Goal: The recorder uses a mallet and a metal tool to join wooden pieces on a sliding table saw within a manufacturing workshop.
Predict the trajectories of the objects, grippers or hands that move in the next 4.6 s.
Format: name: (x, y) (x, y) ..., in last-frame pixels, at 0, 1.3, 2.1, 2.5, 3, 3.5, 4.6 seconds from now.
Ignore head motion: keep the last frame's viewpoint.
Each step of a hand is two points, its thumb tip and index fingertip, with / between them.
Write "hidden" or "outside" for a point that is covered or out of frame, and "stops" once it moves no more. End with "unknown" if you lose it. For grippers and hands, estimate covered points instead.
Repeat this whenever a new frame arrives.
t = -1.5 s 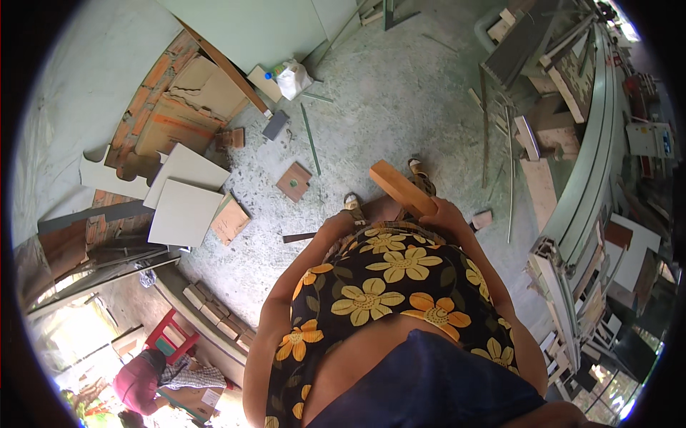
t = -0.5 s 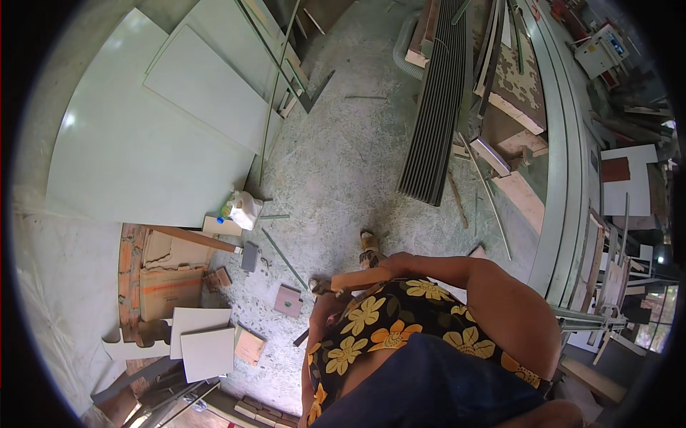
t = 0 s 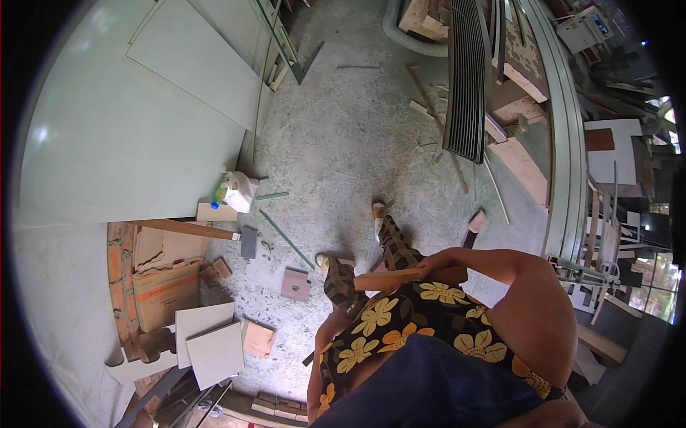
long wooden mallet block: (390, 279) (311, 209) (316, 210) (324, 213) (321, 218) (349, 206) (346, 230)
wooden-handled metal chisel: (311, 357) (305, 223) (311, 226) (317, 226) (320, 229) (310, 229) (337, 214)
left hand: (359, 317)/(352, 311) (306, 214)/(298, 211) (310, 216)/(304, 214) (321, 215)/(318, 216) (323, 217)/(320, 217) (312, 217)/(308, 214) (269, 254)/(252, 248)
right hand: (419, 281)/(418, 283) (396, 220)/(399, 220) (399, 202)/(399, 200) (410, 186)/(410, 184) (337, 230)/(327, 209) (349, 216)/(352, 211) (334, 218)/(334, 211)

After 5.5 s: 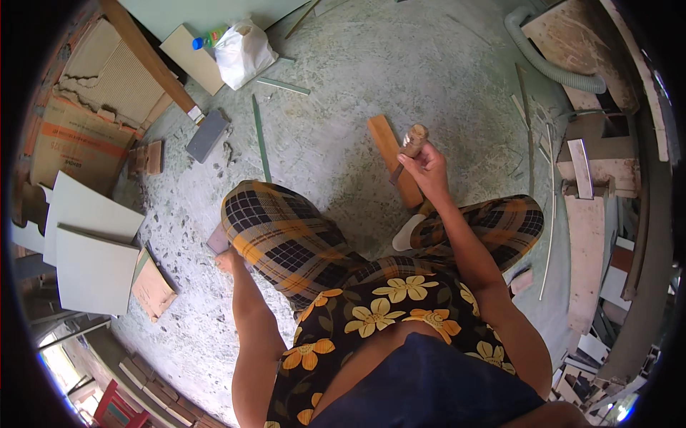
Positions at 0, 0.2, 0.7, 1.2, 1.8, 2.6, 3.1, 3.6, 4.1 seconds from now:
wooden-handled metal chisel: (407, 153) (402, 152) (392, 153) (402, 145) (419, 134) (389, 136) (357, 142) (351, 148) (334, 150)
square brown board with green spot: (219, 240) (216, 243) (209, 246) (221, 135) (325, 154) (347, 158) stops
left hand: (235, 242)/(219, 258) (234, 240)/(218, 249) (235, 250)/(230, 247) (198, 130)/(190, 133) (306, 141)/(301, 147) (382, 143)/(374, 125) (369, 145)/(362, 133) (365, 150)/(356, 139) (338, 150)/(329, 141)
right hand: (404, 156)/(407, 146) (396, 157)/(400, 146) (385, 164)/(390, 154) (392, 154)/(396, 146) (411, 136)/(414, 128) (384, 146)/(385, 143) (387, 176)/(396, 165) (382, 187)/(393, 175) (384, 189)/(394, 178)

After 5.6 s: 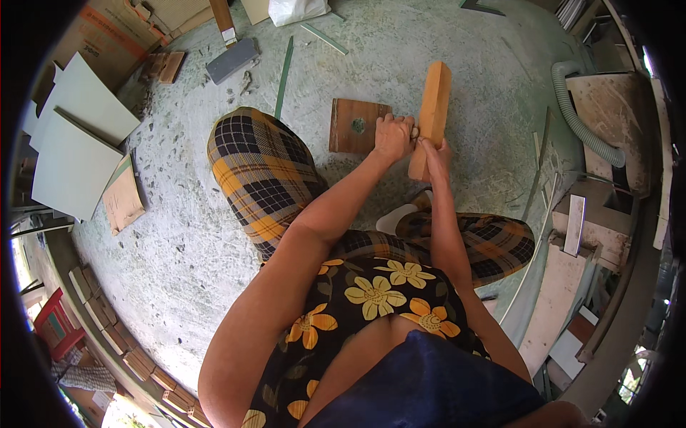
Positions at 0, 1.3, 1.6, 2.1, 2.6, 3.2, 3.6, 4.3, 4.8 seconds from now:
long wooden mallet block: (431, 120) (423, 113) (422, 117) (430, 118) (428, 119) (427, 118) (411, 130) (428, 118) (430, 115)
wooden-handled metal chisel: (401, 132) (391, 147) (389, 143) (389, 135) (376, 113) (382, 118) (381, 120) (384, 116) (380, 112)
left hand: (412, 138)/(409, 129) (394, 150)/(393, 141) (395, 149)/(395, 140) (395, 142)/(395, 132) (382, 118)/(382, 107) (385, 124)/(385, 110) (387, 125)/(387, 116) (389, 124)/(387, 111) (385, 119)/(382, 106)
right hand: (421, 137)/(426, 134) (414, 150)/(425, 139) (410, 149)/(419, 141) (415, 146)/(424, 140) (415, 147)/(422, 141) (410, 153)/(420, 145) (401, 160)/(413, 153) (410, 153)/(423, 144) (411, 153)/(424, 144)

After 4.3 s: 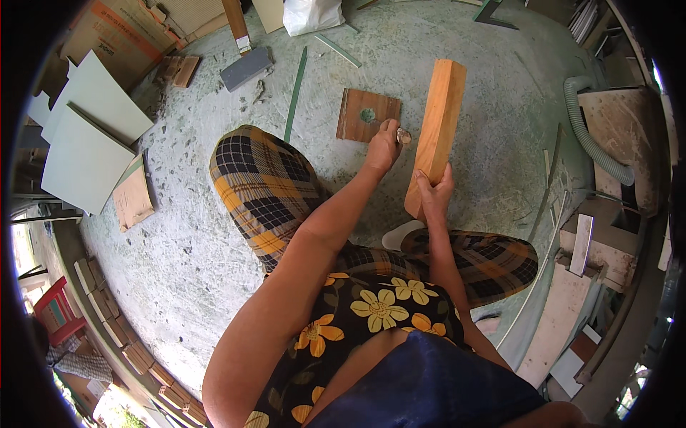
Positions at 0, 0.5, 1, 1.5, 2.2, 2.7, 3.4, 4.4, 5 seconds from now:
long wooden mallet block: (436, 137) (438, 135) (417, 144) (412, 145) (422, 141) (420, 139) (413, 147) (425, 139) (410, 129)
wooden-handled metal chisel: (393, 132) (389, 128) (392, 129) (387, 127) (392, 128) (391, 129) (385, 127) (339, 103) (342, 120)
left hand: (399, 140)/(397, 127) (395, 135)/(391, 122) (398, 135)/(397, 120) (396, 130)/(394, 120) (396, 131)/(395, 122) (399, 135)/(398, 127) (393, 135)/(394, 129) (340, 101)/(334, 98) (347, 113)/(337, 110)
right hand: (417, 171)/(431, 162) (419, 170)/(432, 161) (407, 177)/(420, 165) (403, 177)/(415, 166) (410, 173)/(420, 164) (412, 171)/(426, 162) (407, 176)/(418, 170) (411, 163)/(419, 159) (398, 154)/(407, 148)

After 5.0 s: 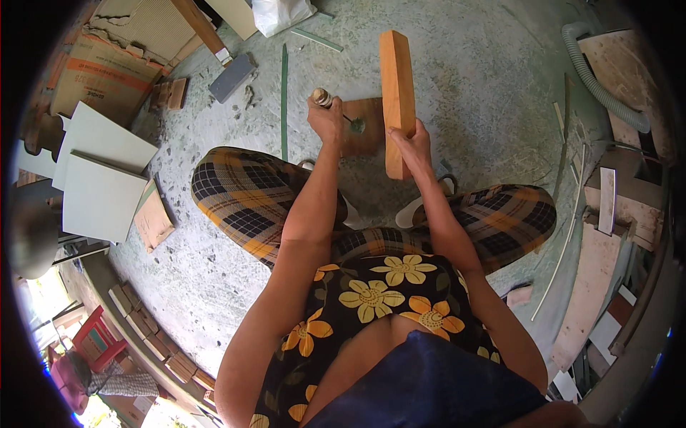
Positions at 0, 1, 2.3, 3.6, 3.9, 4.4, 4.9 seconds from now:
long wooden mallet block: (399, 103) (402, 118) (400, 119) (419, 101) (427, 112) (419, 124) (398, 123)
wooden-handled metal chisel: (331, 107) (332, 123) (346, 103) (339, 126) (351, 123) (355, 136) (340, 144)
square brown board with green spot: (359, 126) (359, 126) (372, 114) (361, 101) (378, 96) (375, 115) (361, 119)
left hand: (335, 99)/(325, 98) (334, 112)/(330, 124) (363, 106)/(352, 103) (346, 98)/(339, 107) (358, 96)/(354, 101) (362, 110)/(358, 115) (346, 120)/(340, 124)
right hand: (390, 130)/(400, 122) (396, 134)/(402, 132) (393, 129)/(396, 124) (411, 114)/(414, 113) (425, 117)/(412, 117) (422, 124)/(409, 127) (396, 125)/(389, 132)

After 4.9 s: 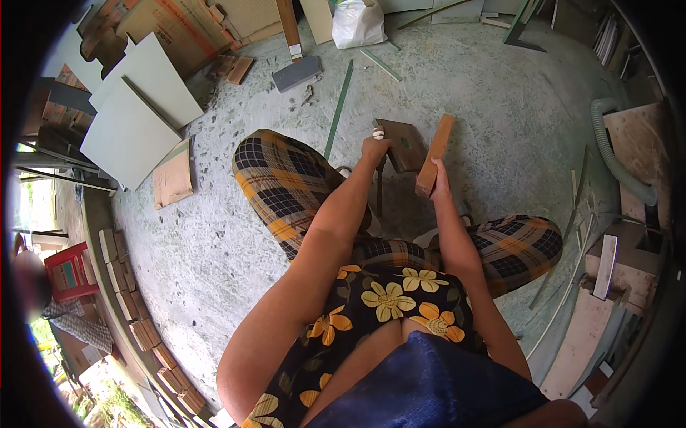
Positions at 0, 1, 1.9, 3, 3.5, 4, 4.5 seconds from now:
long wooden mallet block: (435, 155) (487, 111) (499, 108) hidden hidden hidden hidden
wooden-handled metal chisel: (378, 163) (398, 130) (433, 109) hidden hidden hidden hidden
square brown board with green spot: (403, 144) (449, 97) (464, 93) hidden hidden hidden hidden
left hand: (390, 142)/(383, 144) (422, 101)/(414, 94) (442, 88)/(436, 90) unknown
right hand: (433, 156)/(425, 163) (485, 123)/(469, 122) (495, 120)/(486, 124) unknown

